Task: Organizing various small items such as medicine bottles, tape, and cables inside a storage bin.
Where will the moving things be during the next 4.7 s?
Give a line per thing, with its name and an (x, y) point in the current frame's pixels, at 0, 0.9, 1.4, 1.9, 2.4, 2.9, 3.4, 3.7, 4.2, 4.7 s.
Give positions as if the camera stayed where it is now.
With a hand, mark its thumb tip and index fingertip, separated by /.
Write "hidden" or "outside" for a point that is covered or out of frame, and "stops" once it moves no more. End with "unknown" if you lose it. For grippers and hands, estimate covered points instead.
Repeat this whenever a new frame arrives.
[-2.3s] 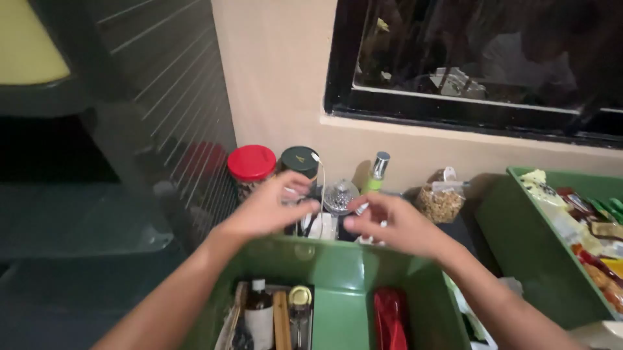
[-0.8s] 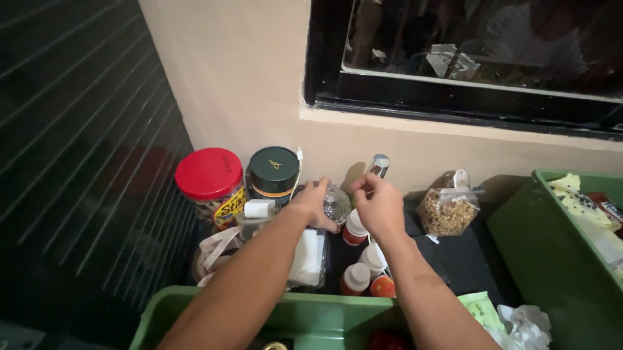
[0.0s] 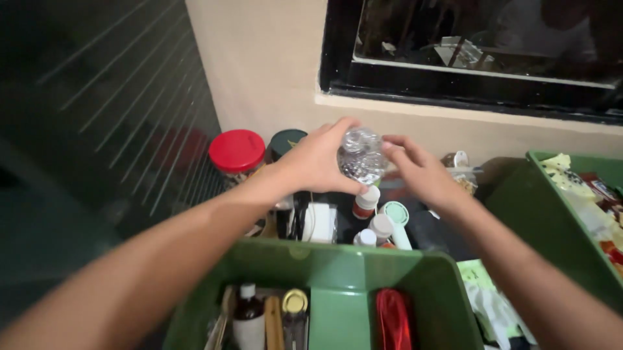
round cut-glass lidded dish: (361, 157) (351, 347) (345, 329) (342, 331) (337, 327) stops
small orange-label pill bottle: (365, 239) (365, 239) (365, 239) (365, 239) (365, 239) (365, 239) (357, 248) (353, 244) (367, 229) outside
left hand: (362, 193)/(358, 123) outside/(350, 306) outside/(341, 287) outside/(344, 280) (378, 216)/(373, 190) (352, 247)/(346, 228) (364, 261)/(348, 249) (357, 243)/(348, 236) (369, 223)/(367, 202) outside/(338, 344)
right hand: (389, 148)/(384, 141) (359, 322)/(352, 323) (352, 306)/(347, 302) (355, 309)/(350, 283) (388, 201)/(373, 197) (384, 252)/(363, 225) (377, 251)/(363, 227) (372, 248)/(360, 214) (362, 240)/(351, 205) outside/(331, 346)

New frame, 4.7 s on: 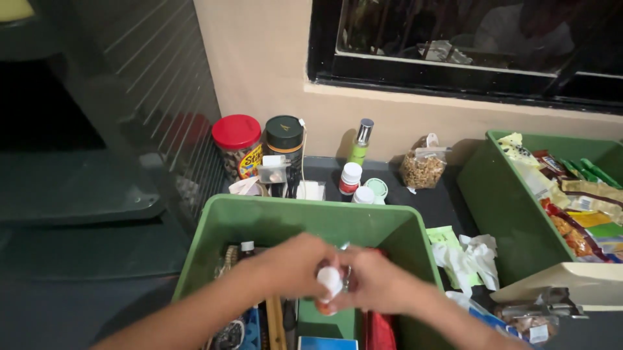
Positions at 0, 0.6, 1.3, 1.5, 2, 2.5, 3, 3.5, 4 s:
small orange-label pill bottle: (329, 289) (314, 314) (311, 306) stops
white wide-cap pill bottle: (363, 196) (363, 196) (363, 196) (359, 208) (358, 209) (371, 183) (363, 246) (342, 309) (331, 318)
left hand: (323, 298)/(331, 276) (308, 317)/(315, 305) (359, 191)/(358, 175) (366, 203)/(365, 185) (359, 211)/(360, 199) (373, 184)/(367, 172) (364, 259)/(361, 239) (338, 321)/(340, 301) (351, 312)/(349, 278)
right hand: (332, 313)/(325, 278) (328, 326)/(323, 292) (372, 180)/(370, 172) (371, 195)/(370, 181) (367, 208)/(365, 206) (379, 187)/(374, 175) (381, 255)/(366, 231) (356, 314)/(352, 308) (368, 283)/(364, 281)

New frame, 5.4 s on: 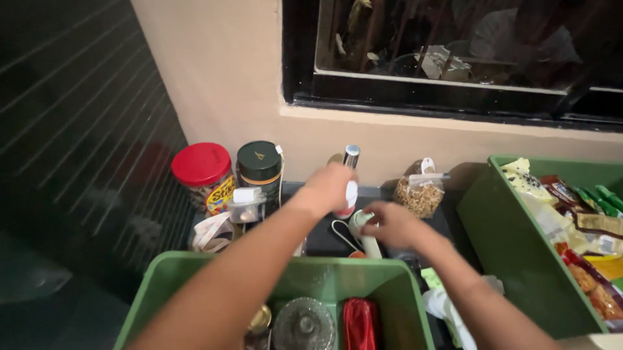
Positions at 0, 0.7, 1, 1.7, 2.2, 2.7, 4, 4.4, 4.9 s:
red-label white pill bottle: (347, 198) (352, 348) outside outside outside stops
orange-label white pill bottle: (356, 255) (356, 255) (356, 255) (356, 255) (356, 255) (356, 255) (359, 244) (363, 201) (350, 308)
left hand: (345, 197)/(355, 185) outside/(351, 338) outside outside (354, 269)/(356, 231) (339, 246)/(339, 222) (363, 243)/(356, 226) (364, 179)/(371, 191) (339, 265)/(359, 286)
right hand: (364, 235)/(364, 219) outside/(355, 325) outside/(355, 342) outside (372, 259)/(366, 228) (364, 245)/(354, 227) (361, 227)/(358, 229) (385, 179)/(369, 182) (352, 341)/(347, 290)

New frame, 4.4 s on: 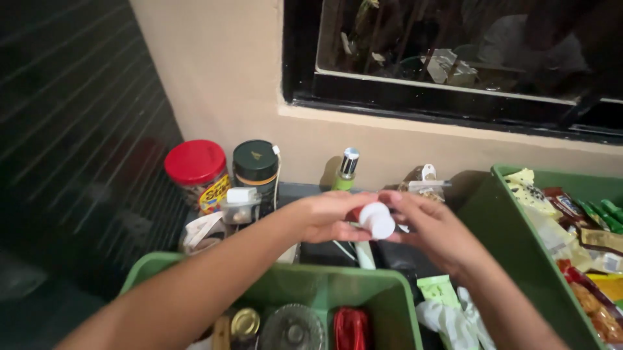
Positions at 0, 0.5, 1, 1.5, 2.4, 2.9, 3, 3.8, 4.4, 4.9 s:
orange-label white pill bottle: (373, 219) (359, 340) outside outside outside hidden hidden hidden hidden outside
mint green handheld fan: (364, 253) (364, 253) (364, 253) (364, 253) (364, 253) (364, 253) (364, 253) (367, 249) (396, 213) (421, 206)
left hand: (375, 196)/(381, 208) (348, 292)/(367, 313) outside outside outside (371, 228)/(366, 213) (376, 225)/(368, 210) (373, 232)/(358, 236) (394, 180)/(381, 177) (420, 155)/(416, 155)
right hand: (397, 199)/(380, 199) outside/(357, 324) outside outside outside (400, 218)/(397, 213) (394, 218)/(393, 215) (361, 262)/(378, 234) (385, 219)/(405, 190) (410, 211)/(448, 147)

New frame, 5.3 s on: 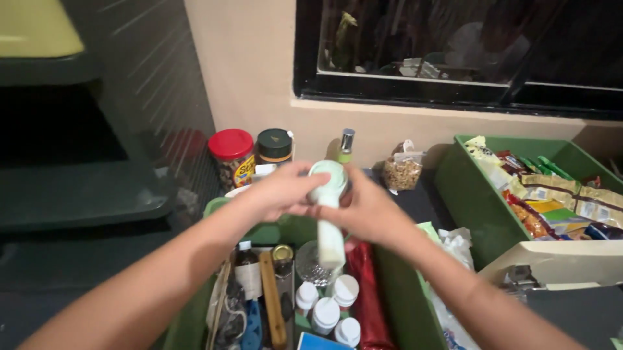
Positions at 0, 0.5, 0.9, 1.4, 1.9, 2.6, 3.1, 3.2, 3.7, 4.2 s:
mint green handheld fan: (329, 211) (280, 290) (282, 301) (273, 282) stops
black rectangular pouch: hidden hidden hidden hidden (388, 197) (390, 216) (391, 219) (391, 219) (395, 161) (372, 213)
left hand: (327, 175)/(328, 175) (282, 253)/(281, 250) (286, 270)/(287, 255) (310, 235)/(306, 215) (382, 178)/(373, 172) (388, 196)/(373, 191) (391, 204)/(374, 198) (392, 205)/(377, 198) (400, 148)/(384, 149) (371, 199)/(362, 193)
right hand: (316, 212)/(342, 162) (264, 297)/(285, 250) (267, 310)/(288, 262) (309, 257)/(319, 232) (398, 175)/(394, 177) (384, 203)/(379, 207) (392, 208)/(387, 213) (396, 207)/(391, 213) (410, 156)/(404, 161) (379, 215)/(370, 207)

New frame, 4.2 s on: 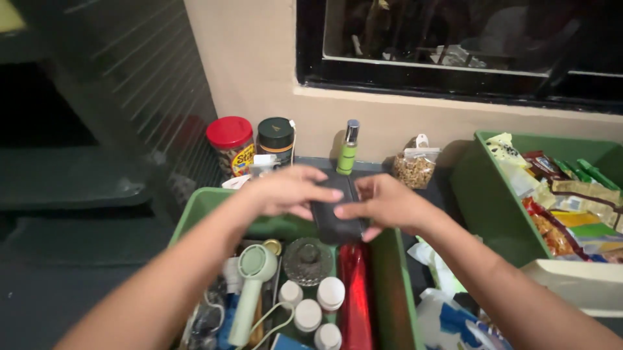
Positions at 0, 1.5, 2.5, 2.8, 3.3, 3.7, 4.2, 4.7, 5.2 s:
black rectangular pouch: (339, 208) (327, 253) stops
plastic-wrapped pack of white tissues: (287, 190) (287, 190) (288, 207) (287, 208) (300, 190) (309, 156) (307, 138) (276, 180) (255, 193)
left hand: (336, 193)/(334, 185) (322, 213)/(322, 194) (270, 199)/(251, 201) (262, 197)/(248, 195) (265, 191)/(262, 192) (286, 161)/(274, 153) (295, 139)/(305, 128) (276, 189)/(281, 153) (253, 240)/(246, 230)
right hand: (338, 210)/(336, 202) (339, 219)/(337, 214) (286, 200)/(293, 191) (285, 205)/(292, 211) (299, 171)/(305, 173) (320, 145)/(329, 137) (331, 119)/(333, 112) (283, 195)/(280, 144) (265, 203)/(271, 176)

